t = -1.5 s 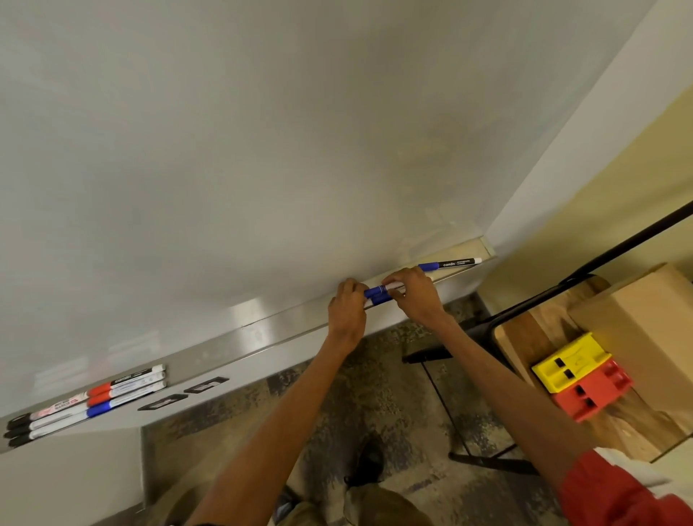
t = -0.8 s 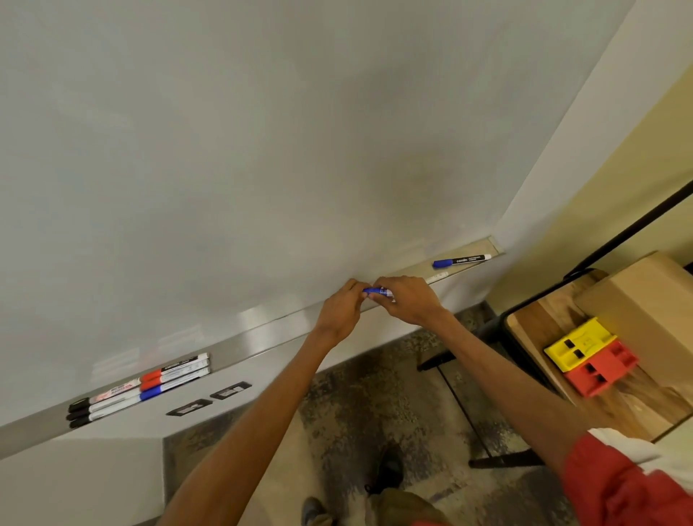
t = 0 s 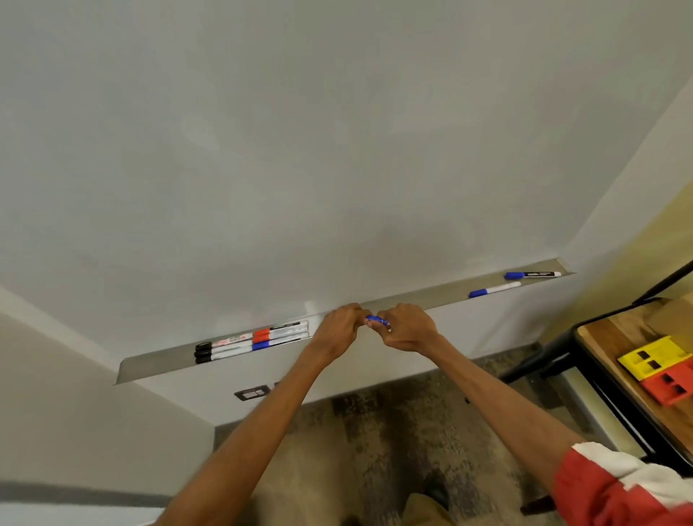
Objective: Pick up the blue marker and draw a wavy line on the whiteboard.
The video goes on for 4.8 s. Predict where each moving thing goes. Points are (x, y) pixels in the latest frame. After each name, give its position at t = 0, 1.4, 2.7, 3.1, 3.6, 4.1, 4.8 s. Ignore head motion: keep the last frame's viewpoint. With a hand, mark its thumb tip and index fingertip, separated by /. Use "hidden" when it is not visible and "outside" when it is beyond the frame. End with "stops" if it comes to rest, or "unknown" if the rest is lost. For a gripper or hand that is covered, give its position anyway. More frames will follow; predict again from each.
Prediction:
white marker with blue cap and blue end: (382, 322) (276, 157) outside outside outside outside outside
left hand: (359, 316)/(371, 319) (213, 188)/(224, 195) outside outside outside outside outside
right hand: (370, 320)/(394, 332) (277, 168)/(260, 170) outside outside outside outside outside

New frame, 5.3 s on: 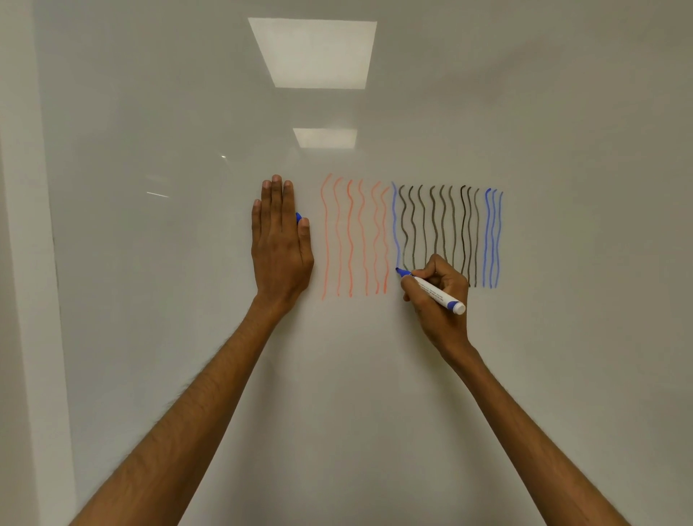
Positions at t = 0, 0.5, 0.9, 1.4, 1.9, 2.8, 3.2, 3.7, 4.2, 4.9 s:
white marker with blue cap and blue end: (431, 291) (432, 311) (437, 335) (427, 337) (426, 363) (425, 397) (438, 345) (435, 333) (439, 363) (437, 393)
left hand: (297, 218)/(278, 182) (294, 253)/(277, 218) (292, 259)/(276, 225) (292, 259)/(275, 227) (292, 260)/(275, 227) (292, 263)/(275, 230) (290, 264)/(273, 231) (290, 264)/(276, 232) (291, 265)/(276, 234) (292, 290)/(275, 263)
right hand: (406, 279)/(418, 288) (405, 299)/(419, 306) (407, 311)/(422, 320) (399, 313)/(416, 326) (401, 344)/(418, 356) (399, 379)/(418, 393) (412, 323)/(425, 332) (409, 314)/(422, 323) (413, 342)/(426, 353) (412, 378)/(428, 391)

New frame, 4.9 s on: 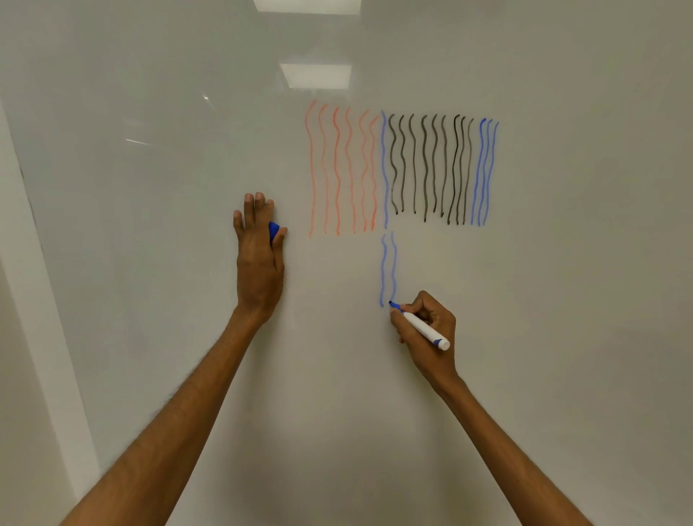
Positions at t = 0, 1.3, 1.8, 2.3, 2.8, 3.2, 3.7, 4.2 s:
white marker with blue cap and blue end: (420, 325) outside outside outside outside outside outside outside
left hand: (279, 228)/(260, 201) outside outside outside outside outside outside outside
right hand: (397, 312)/(412, 324) outside outside outside outside outside outside outside

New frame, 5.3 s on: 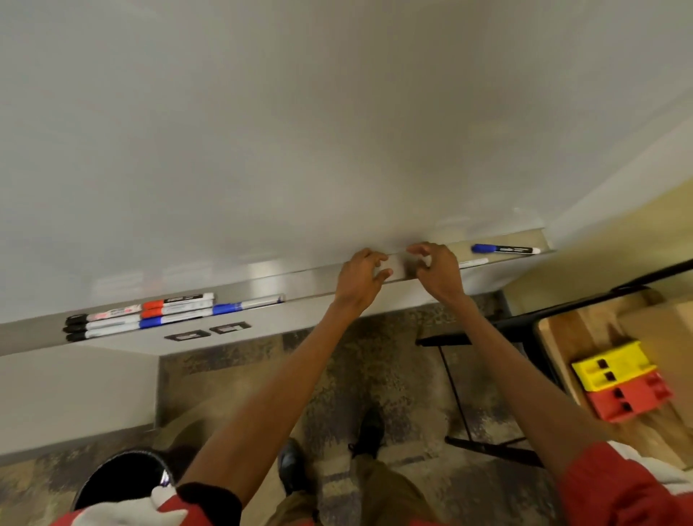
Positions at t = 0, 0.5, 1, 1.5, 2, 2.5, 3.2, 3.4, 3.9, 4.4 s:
white marker with blue cap and black label: (469, 264) (446, 270) (422, 262) (359, 276) (284, 205) outside hidden hidden hidden outside
left hand: (389, 269)/(384, 259) (425, 264)/(427, 268) (405, 256)/(404, 261) (329, 270)/(332, 290) (185, 217)/(209, 224) outside unknown
right hand: (421, 269)/(410, 255) (444, 269)/(438, 263) (410, 262)/(409, 260) (332, 281)/(354, 285) (233, 215)/(273, 209) outside unknown

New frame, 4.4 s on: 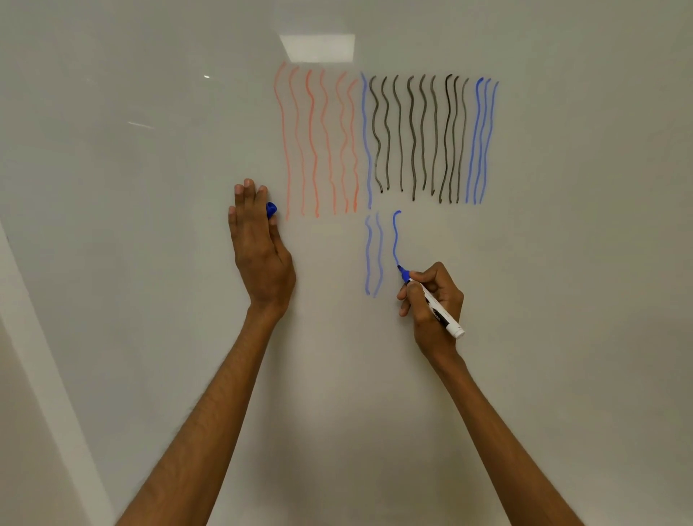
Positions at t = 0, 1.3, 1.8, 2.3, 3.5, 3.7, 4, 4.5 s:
white marker with blue cap and black label: (431, 302) (443, 251) (439, 286) (443, 318) (455, 280) (458, 297) (458, 317) (463, 381)
left hand: (263, 216)/(253, 190) (278, 222)/(275, 192) (278, 222)/(272, 193) (275, 223)/(267, 193) (274, 225)/(263, 197) (273, 226)/(262, 198) (270, 227)/(263, 199) (315, 330)/(325, 314)
right hand: (413, 282)/(413, 288) (422, 226)/(429, 231) (418, 260)/(423, 268) (419, 297)/(426, 307) (436, 255)/(438, 268) (436, 272)/(439, 284) (437, 291)/(439, 304) (429, 358)/(439, 354)

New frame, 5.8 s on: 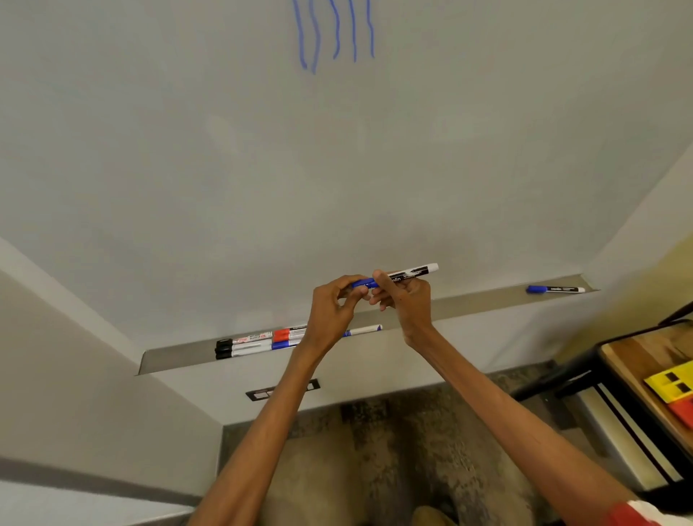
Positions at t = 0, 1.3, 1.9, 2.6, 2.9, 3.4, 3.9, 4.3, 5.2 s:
white marker with blue cap and black label: (395, 277) (361, 318) (372, 320) stops
blue-capped marker with black barrel label: (556, 290) (556, 290) (556, 290) (548, 287) (549, 289) (518, 287) (481, 288) (426, 290) (390, 24)
left hand: (365, 286)/(370, 279) (336, 324)/(342, 322) (359, 322)/(361, 320) (530, 284)/(530, 279) (533, 289)/(535, 289) (508, 284)/(509, 284) (463, 287)/(468, 282) (403, 291)/(414, 282) (301, 81)/(291, 92)
right hand: (378, 274)/(375, 282) (376, 319)/(372, 317) (396, 314)/(392, 308) (549, 288)/(545, 279) (548, 291)/(545, 285) (522, 288)/(517, 286) (478, 281)/(479, 289) (418, 289)/(434, 296) (390, 33)/(388, 22)

